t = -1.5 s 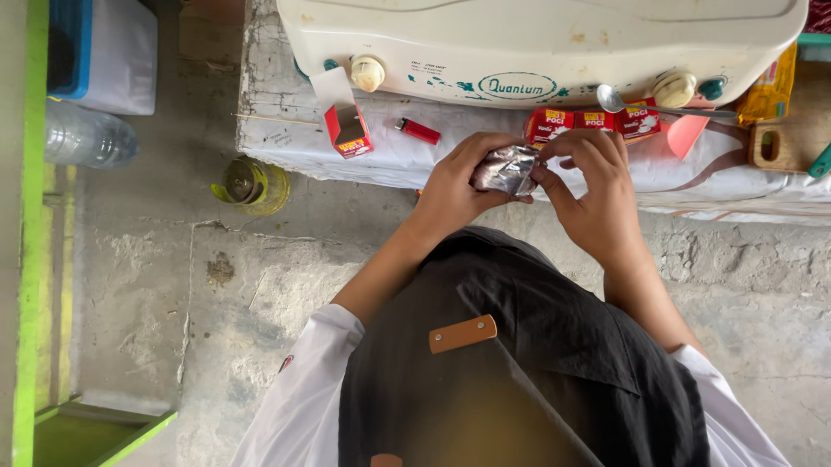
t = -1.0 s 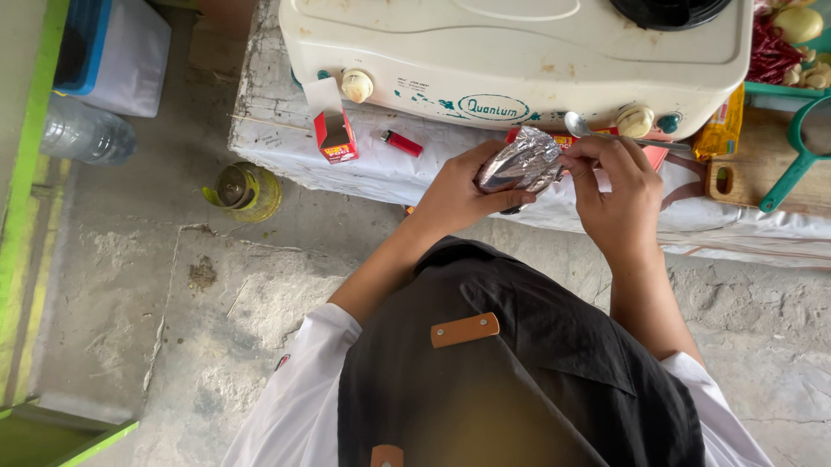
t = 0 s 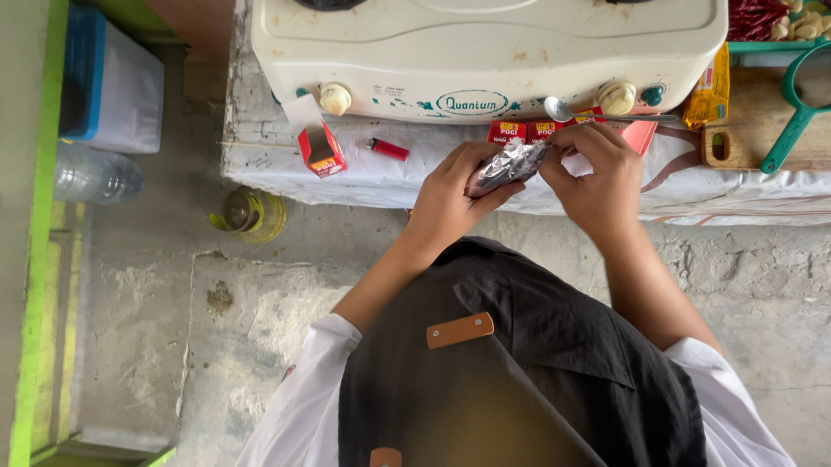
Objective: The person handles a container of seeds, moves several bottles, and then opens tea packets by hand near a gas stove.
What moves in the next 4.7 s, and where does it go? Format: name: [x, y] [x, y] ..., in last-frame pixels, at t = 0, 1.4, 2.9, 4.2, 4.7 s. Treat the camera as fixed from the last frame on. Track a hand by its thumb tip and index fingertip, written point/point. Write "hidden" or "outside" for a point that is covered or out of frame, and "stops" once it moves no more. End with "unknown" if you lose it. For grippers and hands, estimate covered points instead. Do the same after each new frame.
silver foil tea packet: [509, 166] [511, 169] [514, 157] [519, 262] [518, 264]
left hand: [519, 187]/[499, 149] [511, 205]/[504, 158] [512, 171]/[499, 168] [498, 290]/[505, 287] [497, 302]/[503, 291]
right hand: [550, 151]/[555, 142] [567, 160]/[567, 153] [522, 166]/[529, 155] [533, 302]/[529, 293] [531, 305]/[525, 295]

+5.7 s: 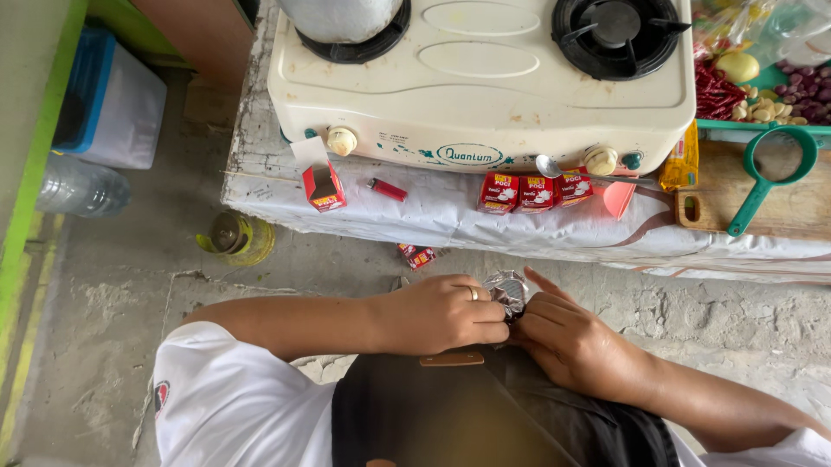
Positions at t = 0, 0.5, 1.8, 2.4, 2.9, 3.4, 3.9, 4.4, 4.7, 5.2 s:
silver foil tea packet: [508, 293] [508, 283] [500, 311] [511, 292] [509, 275] [506, 284] [499, 281] [496, 273] [502, 256] [493, 271]
left hand: [478, 339]/[494, 333] [499, 289]/[498, 274] [473, 324]/[467, 311] [485, 295]/[475, 283] [482, 282]/[484, 265] [481, 281]/[480, 272] [477, 270]/[484, 266] [481, 272]/[486, 268] [481, 269]/[485, 264] [499, 265]/[481, 248]
right hand: [523, 342]/[528, 341] [529, 291]/[534, 275] [525, 332]/[539, 331] [542, 311]/[552, 306] [530, 288]/[536, 280] [527, 287]/[544, 268] [523, 257]/[532, 247] [517, 278]/[544, 268] [522, 253]/[529, 252] [509, 257]/[520, 255]

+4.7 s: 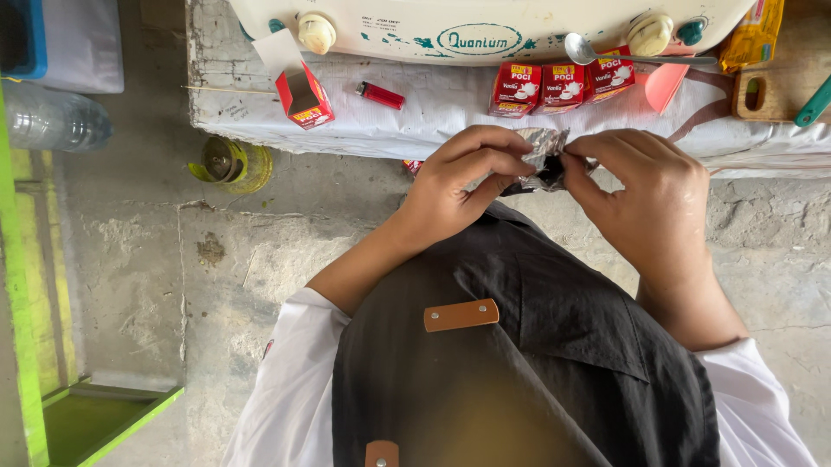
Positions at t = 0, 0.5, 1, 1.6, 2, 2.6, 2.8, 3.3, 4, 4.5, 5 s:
silver foil tea packet: [544, 162] [533, 180] [531, 175] [534, 168] [535, 184] [533, 191] [544, 184] [543, 163] [536, 175] [549, 162] [547, 153]
left hand: [517, 178]/[523, 171] [541, 172]/[519, 151] [523, 172]/[524, 150] [535, 170]/[524, 158] [536, 173]/[528, 165] [532, 172]/[524, 170] [537, 174]/[536, 161] [530, 163]/[543, 146] [536, 149]/[533, 146] [546, 154]/[555, 140] [550, 160]/[550, 129]
right hand: [570, 157]/[580, 155] [553, 163]/[567, 160] [550, 175]/[557, 155] [549, 174]/[559, 166] [550, 178]/[562, 176] [555, 179]/[566, 175] [562, 173]/[572, 168] [551, 168]/[563, 163] [552, 160]/[555, 168] [562, 160]/[571, 157] [567, 150]/[576, 146]

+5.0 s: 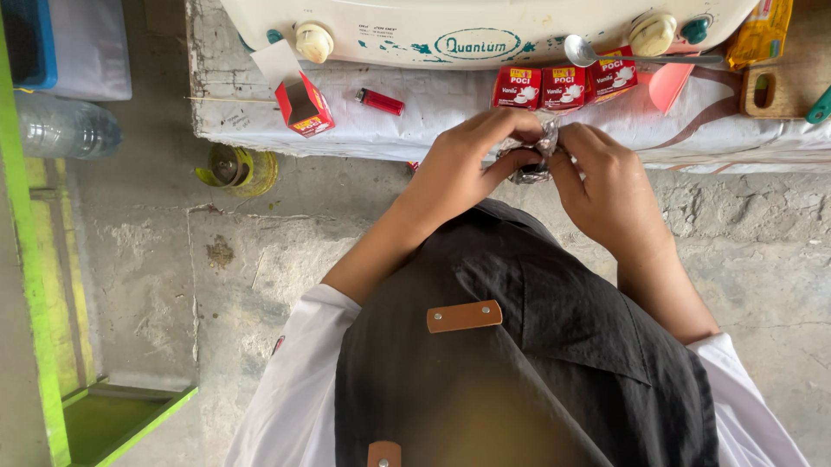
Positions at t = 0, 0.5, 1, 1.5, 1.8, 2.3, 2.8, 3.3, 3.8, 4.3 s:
silver foil tea packet: [534, 156] [530, 175] [526, 223] [524, 220] [530, 227] [533, 232] [534, 222] [536, 154] [532, 160] [538, 175]
left hand: [536, 163]/[535, 132] [519, 166]/[536, 152] [541, 209]/[534, 193] [535, 175]/[535, 166] [539, 185]/[542, 175] [538, 185]/[538, 185] [539, 178]/[538, 176] [519, 138]/[515, 125] [522, 143]/[509, 135] [543, 206]/[531, 161]
right hand: [555, 153]/[563, 149] [546, 174]/[560, 169] [550, 210]/[547, 204] [544, 186]/[551, 190] [553, 193]/[554, 197] [564, 203]/[561, 209] [567, 194]/[561, 202] [562, 150]/[571, 154] [540, 164]/[562, 115] [550, 200]/[550, 184]

